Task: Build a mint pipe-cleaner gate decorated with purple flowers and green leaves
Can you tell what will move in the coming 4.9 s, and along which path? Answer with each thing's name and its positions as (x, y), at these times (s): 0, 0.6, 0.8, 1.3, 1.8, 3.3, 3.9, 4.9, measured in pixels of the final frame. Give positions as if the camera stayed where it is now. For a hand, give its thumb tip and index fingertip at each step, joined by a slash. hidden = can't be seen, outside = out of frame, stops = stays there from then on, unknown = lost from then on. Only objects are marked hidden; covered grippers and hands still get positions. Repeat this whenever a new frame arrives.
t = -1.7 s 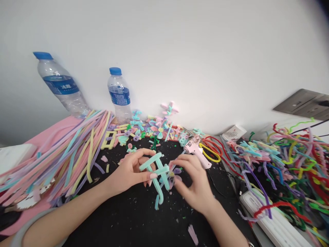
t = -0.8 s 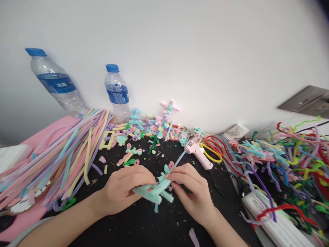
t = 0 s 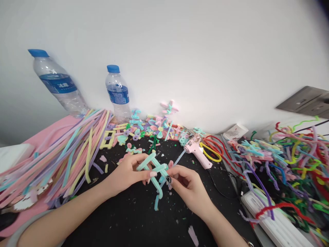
mint pipe-cleaner gate: (155, 172) (157, 181) (157, 185) (159, 180) (161, 175) (162, 179) stops
left hand: (158, 172)/(153, 172) (160, 178)/(156, 180) (160, 184)/(156, 185) (159, 175)/(158, 171) (158, 172)/(157, 169) (158, 174)/(157, 171) stops
right hand: (169, 178)/(163, 179) (164, 180)/(163, 183) (164, 180)/(165, 184) (167, 176)/(168, 178) (170, 175)/(169, 173) (172, 180)/(167, 174) (172, 188)/(162, 186) (170, 179)/(163, 177)

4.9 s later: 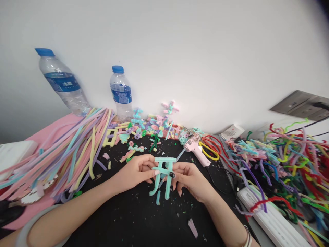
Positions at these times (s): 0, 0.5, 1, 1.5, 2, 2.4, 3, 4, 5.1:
mint pipe-cleaner gate: (164, 174) (159, 166) (155, 155) (157, 162) (153, 165) (152, 161) (153, 157) (153, 152) (155, 164)
purple, pink and blue pipe-cleaner flower: (171, 172) (171, 172) (171, 172) (171, 172) (171, 172) (171, 172) (171, 172) (175, 176) (193, 171)
left hand: (161, 171)/(159, 169) (157, 161)/(156, 160) (151, 151)/(150, 151) (153, 157)/(151, 156) (151, 152)/(151, 155) (150, 150)/(150, 152) (153, 155)/(151, 153) (149, 149)/(146, 147) unknown
right hand: (172, 174)/(165, 173) (165, 164)/(164, 164) (162, 151)/(162, 149) (161, 148)/(163, 151) (158, 151)/(160, 155) (160, 154)/(160, 154) (157, 158)/(161, 160) (178, 169)/(172, 173) (192, 136)/(192, 146)

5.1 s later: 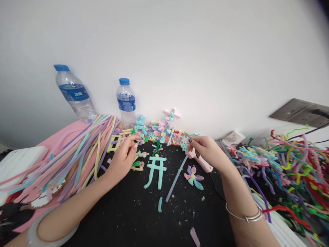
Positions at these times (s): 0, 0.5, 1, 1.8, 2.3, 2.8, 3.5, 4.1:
right hand: (193, 143)/(193, 153) (209, 135)/(215, 147) (204, 138)/(204, 146) (214, 136)/(214, 140) (222, 139)/(218, 142) (204, 146)/(209, 151) (169, 152)/(181, 170) (178, 148)/(179, 158)

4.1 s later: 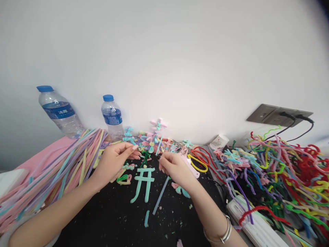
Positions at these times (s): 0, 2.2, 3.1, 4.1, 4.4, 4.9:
short purple pipe-cleaner piece: (90, 188) (90, 188) (90, 188) (121, 188) (131, 188) (161, 188)
left hand: (138, 146)/(138, 152) (91, 150)/(83, 159) (91, 166)/(83, 168) unknown
right hand: (161, 158)/(162, 169) (203, 160)/(204, 153) (201, 165)/(199, 162) (196, 169)/(194, 168) (177, 184)/(173, 182) (168, 186)/(169, 195)

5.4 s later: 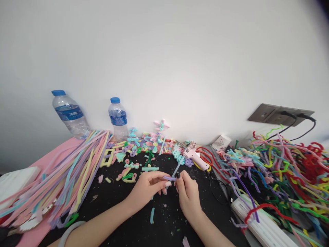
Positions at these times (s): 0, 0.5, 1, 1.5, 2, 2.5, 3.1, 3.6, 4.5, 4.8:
short purple pipe-cleaner piece: (170, 178) (166, 182) (164, 183) (166, 185) (166, 186) (167, 188) (167, 183) (168, 190) (166, 184) (167, 182)
left hand: (170, 181)/(171, 179) (166, 174)/(165, 185) (164, 175)/(161, 188) (169, 187)/(164, 196) (166, 179)/(166, 189) (167, 182)/(162, 189) (165, 181)/(164, 188) (167, 186)/(164, 194) (166, 183)/(163, 191) (166, 181)/(164, 189)
right hand: (178, 175)/(179, 187) (170, 184)/(168, 190) (169, 185)/(169, 194) (171, 183)/(175, 195) (171, 183)/(173, 194) (171, 185)/(173, 196) (171, 187)/(172, 197) (171, 191)/(172, 200) (169, 188)/(169, 197) (171, 186)/(172, 196)

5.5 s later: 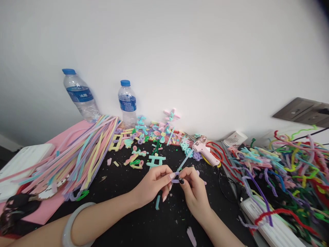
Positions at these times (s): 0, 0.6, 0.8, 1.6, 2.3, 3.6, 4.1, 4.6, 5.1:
short purple pipe-cleaner piece: (175, 178) (175, 176) (175, 178) (174, 182) (174, 188) (176, 181) stops
left hand: (176, 173)/(172, 183) (173, 171)/(173, 184) (174, 172)/(173, 183) (176, 178)/(171, 188) (177, 186)/(172, 189) (176, 178)/(173, 185) (179, 181)/(175, 185) (179, 179)/(175, 185) (177, 176)/(173, 183)
right hand: (181, 178)/(180, 180) (177, 178)/(176, 177) (176, 179)/(175, 177) (177, 179)/(178, 186) (177, 177)/(178, 186) (179, 176)/(182, 188) (178, 174)/(181, 186) (178, 176)/(181, 188) (178, 177)/(180, 189)

